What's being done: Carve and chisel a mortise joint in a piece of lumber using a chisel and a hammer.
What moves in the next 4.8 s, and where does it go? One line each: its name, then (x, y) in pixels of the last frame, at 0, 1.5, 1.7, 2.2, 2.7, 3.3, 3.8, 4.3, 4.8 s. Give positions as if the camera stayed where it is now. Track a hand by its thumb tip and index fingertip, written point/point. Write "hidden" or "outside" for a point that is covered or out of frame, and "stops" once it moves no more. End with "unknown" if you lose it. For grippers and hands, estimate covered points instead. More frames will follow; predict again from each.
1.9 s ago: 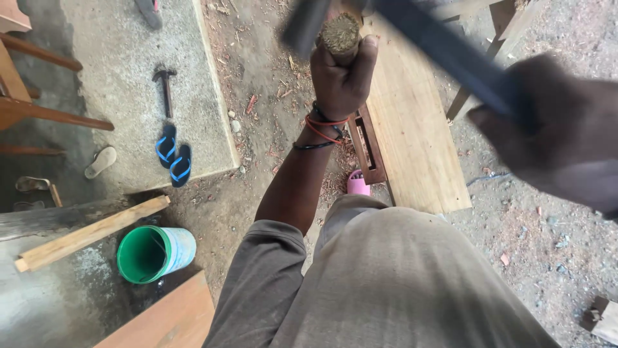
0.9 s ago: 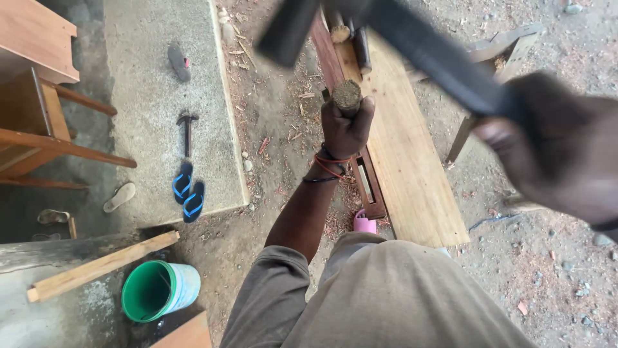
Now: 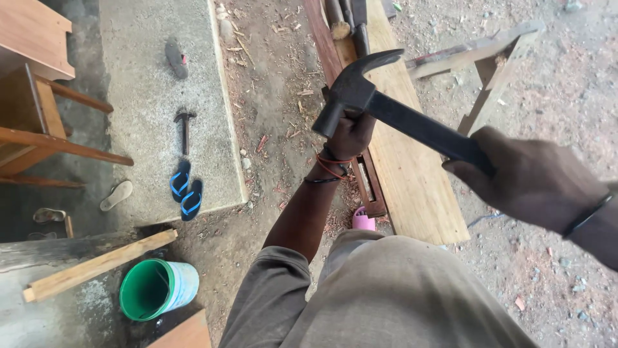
black claw hammer: (401, 116) (404, 119) (407, 88) (419, 84) (423, 75) (407, 112) (473, 168) (434, 202) (437, 203)
narrow chisel with worn wooden handle: (351, 115) (353, 114) (348, 108) (347, 108) (346, 102) (355, 108) (348, 110) (334, 107) (308, 97)
left hand: (375, 107)/(368, 98) (375, 105)/(372, 105) (370, 106)/(362, 115) (370, 106)/(361, 102) (368, 102)/(362, 115) (375, 97)/(370, 96) (370, 96)/(364, 111) (332, 53)/(333, 74) (330, 110)/(322, 108)
right hand: (458, 172)/(481, 161) (450, 170)/(478, 161) (457, 172)/(484, 161) (454, 170)/(482, 155) (452, 170)/(479, 156) (449, 163)/(476, 153) (476, 203)/(485, 216) (440, 239)/(461, 240) (443, 238)/(464, 237)

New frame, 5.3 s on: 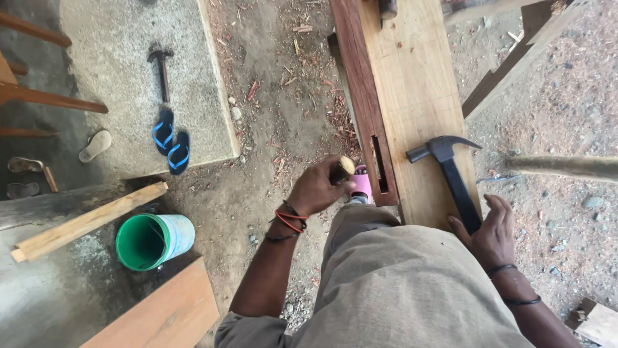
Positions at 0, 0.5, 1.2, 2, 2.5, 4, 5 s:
narrow chisel with worn wooden handle: (339, 172) (334, 189) (322, 184) (419, 71) (411, 72) stops
left hand: (356, 186)/(349, 163) (375, 199)/(364, 146) (388, 199)/(375, 148) (409, 141)/(420, 116) (413, 101)/(402, 80) (348, 131)/(368, 142) outside
right hand: (452, 220)/(488, 198) (451, 216)/(482, 191) (449, 214)/(481, 192) (444, 214)/(473, 195) (444, 211)/(472, 193) (451, 186)/(432, 196) (443, 204)/(475, 186)

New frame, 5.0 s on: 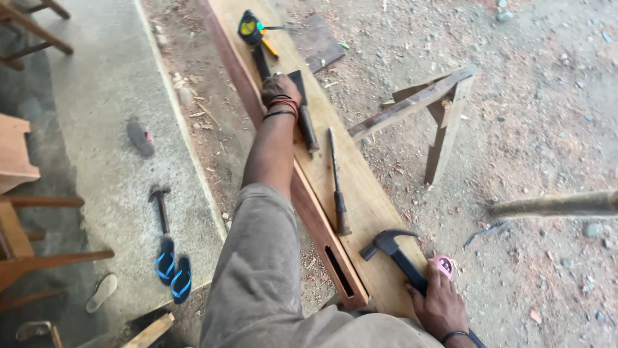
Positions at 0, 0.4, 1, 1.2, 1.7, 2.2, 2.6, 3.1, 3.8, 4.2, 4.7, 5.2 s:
narrow chisel with dark metal-capped handle: hidden hidden hidden hidden (273, 78) (276, 163) (285, 223) outside outside outside outside (203, 285)
left hand: (292, 86)/(285, 81) (283, 68)/(274, 68) (289, 83)/(279, 78) (290, 69)/(267, 59) (263, 20)/(250, 21) (252, 101)/(248, 104) (252, 173)/(270, 160) (307, 327)/(394, 310) outside outside outside (157, 306)/(188, 251)
right hand: (409, 284)/(434, 258) (409, 279)/(434, 254) (407, 274)/(432, 250) (409, 273)/(433, 250) (407, 274)/(430, 251) (399, 270)/(420, 246) (395, 290)/(416, 256) outside outside outside outside (419, 314)/(431, 275)

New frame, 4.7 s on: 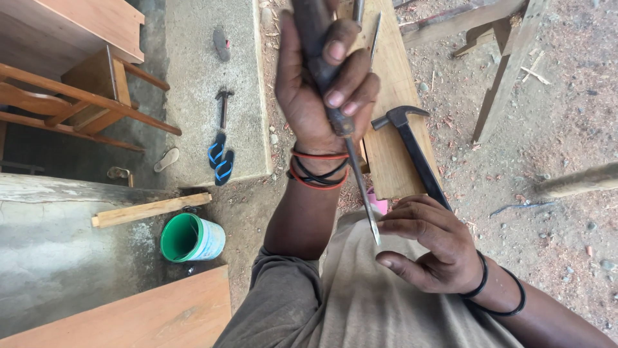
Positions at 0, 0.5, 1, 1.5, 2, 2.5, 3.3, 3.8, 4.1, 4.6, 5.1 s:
narrow chisel with dark metal-capped handle: (339, 118) (262, 59) (324, 52) (325, 40) (310, 35) (313, 36) (327, 55) (329, 56) stops
left hand: (278, 20)/(330, 7) (233, 47)/(259, 30) (343, 44)/(341, 59) (336, 43)/(336, 42) (319, 39)/(322, 36) (326, 31)/(323, 29) (333, 25)/(333, 43) (339, 30)/(339, 49) stops
right hand: (381, 259)/(385, 229) (430, 212)/(454, 186) (425, 197)/(458, 162) (424, 198)/(457, 164) (422, 200)/(457, 166) (423, 198)/(458, 164) (423, 197)/(458, 163) (423, 197)/(458, 163) (424, 197)/(459, 164) stops

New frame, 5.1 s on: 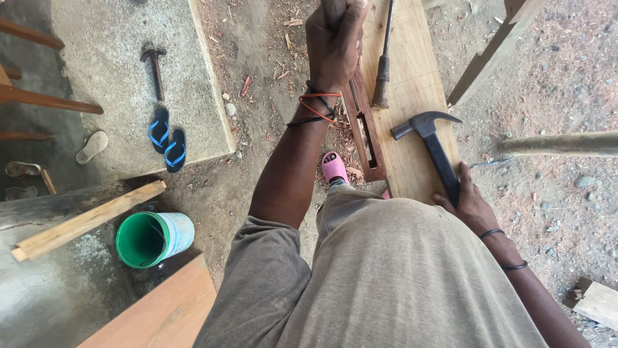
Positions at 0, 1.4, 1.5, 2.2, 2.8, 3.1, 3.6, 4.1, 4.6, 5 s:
black claw hammer: (440, 159) (418, 69) (426, 47) outside (445, 14) (418, 76) (428, 71) (417, 76) (542, 55) (416, 93)
narrow chisel with dark metal-capped handle: (342, 43) (345, 50) (347, 39) (349, 51) (347, 50) (352, 59) (350, 47) (347, 52) (340, 58) (345, 73)
left hand: (361, 1)/(355, 29) (370, 38)/(364, 46) (373, 34)/(363, 51) (377, 48)/(369, 65) (374, 46)/(366, 59) (378, 45)/(371, 50) (374, 49)/(368, 61) (371, 46)/(362, 60) (365, 49)/(354, 73) (369, 65)/(367, 70)
right hand: (433, 200)/(467, 162) (456, 125)/(490, 106) (468, 120)/(497, 104) (486, 109)/(516, 90) (481, 119)/(509, 95) (460, 119)/(494, 103) (475, 121)/(502, 104) (448, 138)/(471, 126) (519, 146)/(532, 131) (444, 156)/(467, 148)

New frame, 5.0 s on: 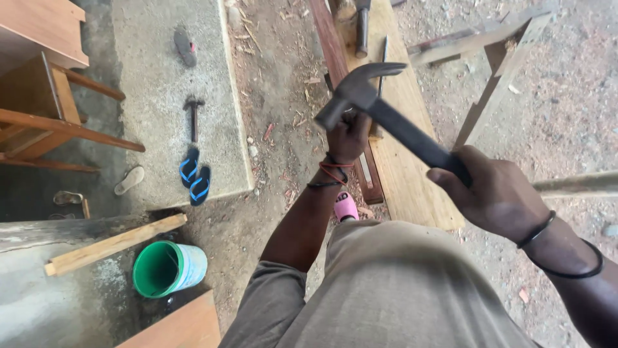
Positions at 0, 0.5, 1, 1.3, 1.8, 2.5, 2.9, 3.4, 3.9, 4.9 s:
black claw hammer: (401, 129) (450, 195) (447, 205) (453, 207) (456, 197) (459, 180) (476, 177) (458, 190) (452, 199) (457, 202)
narrow chisel with dark metal-capped handle: (349, 117) (330, 80) (304, 83) (319, 151) (336, 174) (310, 260) (279, 248) (315, 95) (342, 81) (341, 90)
left hand: (368, 111)/(367, 115) (339, 44)/(340, 63) (320, 84)/(312, 100) (327, 153)/(320, 153) (339, 178)/(336, 168) (318, 264)/(312, 269) (294, 234)/(286, 238) (329, 70)/(331, 82) (353, 39)/(352, 67) (347, 48)/(345, 78)
right hand: (430, 180)/(452, 174) (459, 229)/(474, 236) (449, 234)/(469, 237) (454, 236)/(474, 239) (458, 225)/(483, 205) (462, 211)/(481, 197) (474, 210)/(494, 194) (457, 222)/(477, 206) (451, 230)/(470, 216) (456, 233)/(475, 216)

